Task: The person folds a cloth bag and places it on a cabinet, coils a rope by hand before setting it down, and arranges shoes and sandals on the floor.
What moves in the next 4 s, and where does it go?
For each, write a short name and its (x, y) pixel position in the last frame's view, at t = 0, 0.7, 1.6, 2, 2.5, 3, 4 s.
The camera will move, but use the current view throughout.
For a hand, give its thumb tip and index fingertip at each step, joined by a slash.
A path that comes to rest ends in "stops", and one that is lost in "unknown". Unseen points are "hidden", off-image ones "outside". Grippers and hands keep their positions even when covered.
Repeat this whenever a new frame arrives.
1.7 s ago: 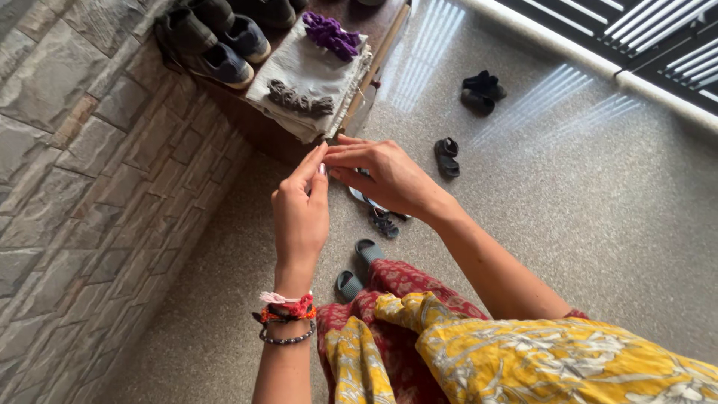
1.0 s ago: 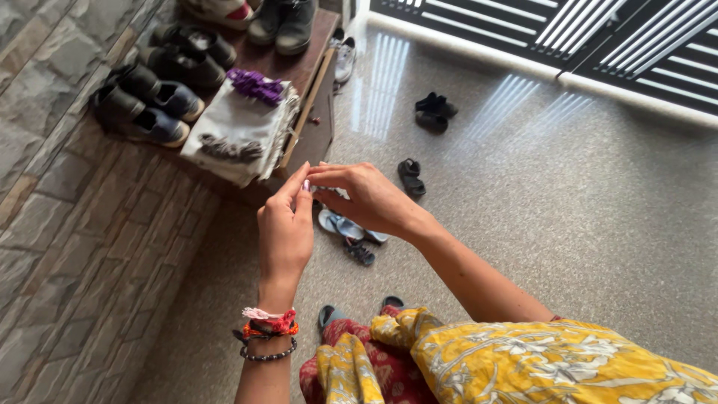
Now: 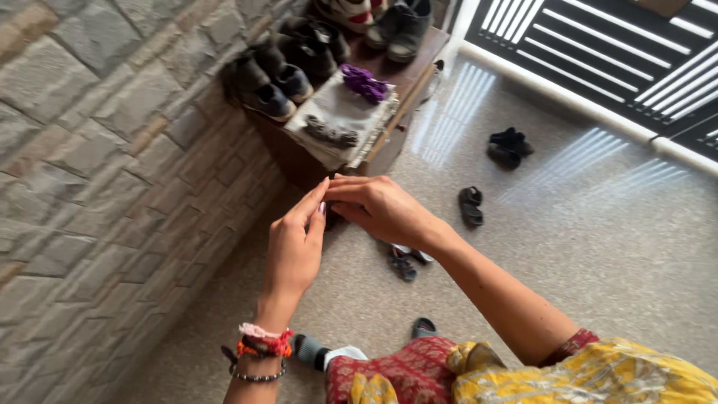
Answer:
left hand: (321, 203)/(325, 177) (230, 211)/(238, 188) (257, 243)/(256, 227) (251, 238)/(257, 228) (269, 254)/(269, 250) (277, 260)/(274, 240) (280, 269)/(285, 251)
right hand: (337, 209)/(321, 191) (256, 212)/(241, 201) (261, 248)/(259, 240) (254, 241)/(252, 238) (273, 254)/(276, 249) (298, 258)/(304, 256) (325, 264)/(323, 255)

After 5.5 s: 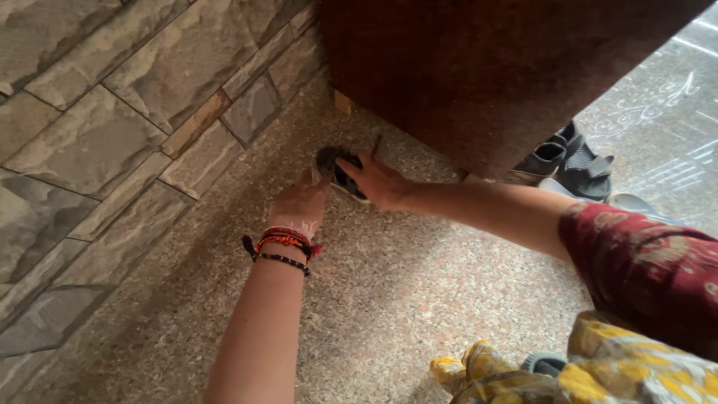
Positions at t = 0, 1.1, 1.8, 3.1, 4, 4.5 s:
small dark child's sandal with white sole: (346, 174) (325, 154) (298, 120) stops
left hand: (301, 207)/(327, 177) (304, 180)/(310, 147) (371, 171)/(385, 144) (572, 161)/(604, 137) (597, 125)/(629, 108) (600, 134)/(617, 105)
right hand: (363, 189)/(336, 157) (344, 182)/(324, 148) (390, 187)/(372, 159) (611, 180)/(579, 161) (636, 140)/(640, 152) (643, 136)/(634, 136)

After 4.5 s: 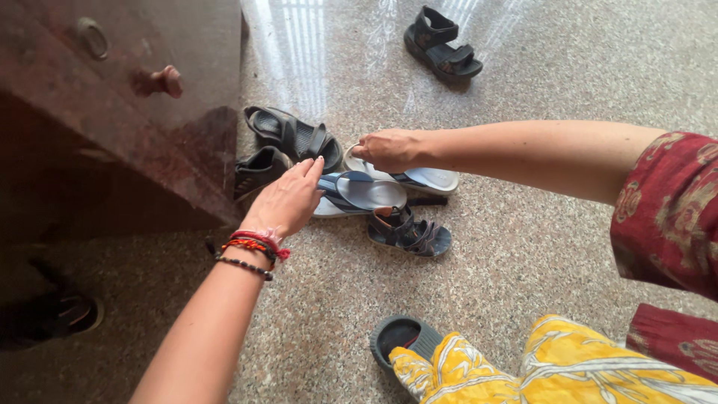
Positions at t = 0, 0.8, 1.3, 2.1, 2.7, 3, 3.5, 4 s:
blue and white flip-flop (left foot): (350, 195) (349, 205) (345, 203) (329, 238) (277, 319) (250, 372) outside outside
blue and white flip-flop (right foot): (402, 172) (405, 176) (401, 169) (342, 205) (280, 299) (246, 375) outside outside
left hand: (320, 193)/(317, 158) (344, 202)/(330, 190) (342, 206)/(332, 197) (322, 231)/(323, 178) (272, 305)/(284, 260) (250, 350)/(263, 301) outside/(198, 390) outside
right hand: (367, 158)/(364, 158) (401, 191)/(388, 162) (385, 168)/(381, 162) (339, 196)/(331, 183) (302, 262)/(292, 248) (285, 300)/(276, 285) (228, 371)/(213, 357) (226, 385)/(207, 376)

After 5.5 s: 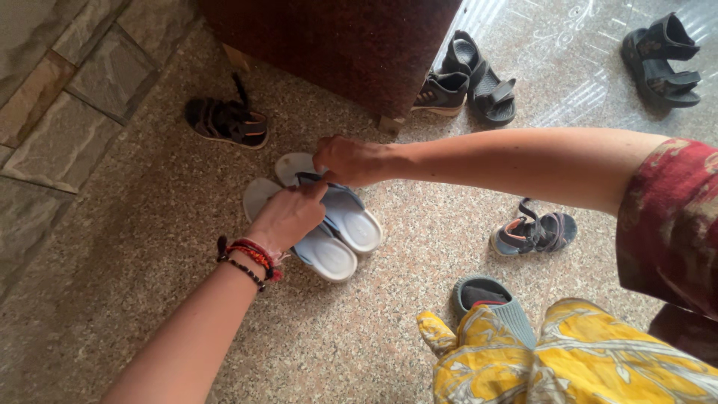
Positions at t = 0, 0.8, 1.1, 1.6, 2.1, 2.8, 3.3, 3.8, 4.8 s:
blue and white flip-flop (left foot): (302, 232) (186, 250) (161, 261) (152, 274) (155, 283) (135, 293) (105, 275) stops
blue and white flip-flop (right foot): (331, 203) (207, 219) (181, 230) (169, 240) (165, 248) (143, 259) (102, 257) (102, 257) hidden
left hand: (300, 209)/(300, 208) (196, 222)/(198, 207) (178, 232)/(176, 212) (161, 250)/(164, 240) (163, 256)/(160, 239) (148, 260)/(142, 243) (172, 209)/(182, 194) (231, 176)/(223, 158) (353, 158)/(360, 142)
right hand: (321, 181)/(317, 172) (292, 180)/(296, 175) (289, 183)/(292, 181) (257, 210)/(234, 204) (247, 222)/(228, 215) (226, 220)/(212, 213) (227, 203)/(206, 189) (261, 171)/(235, 157) (405, 156)/(402, 147)

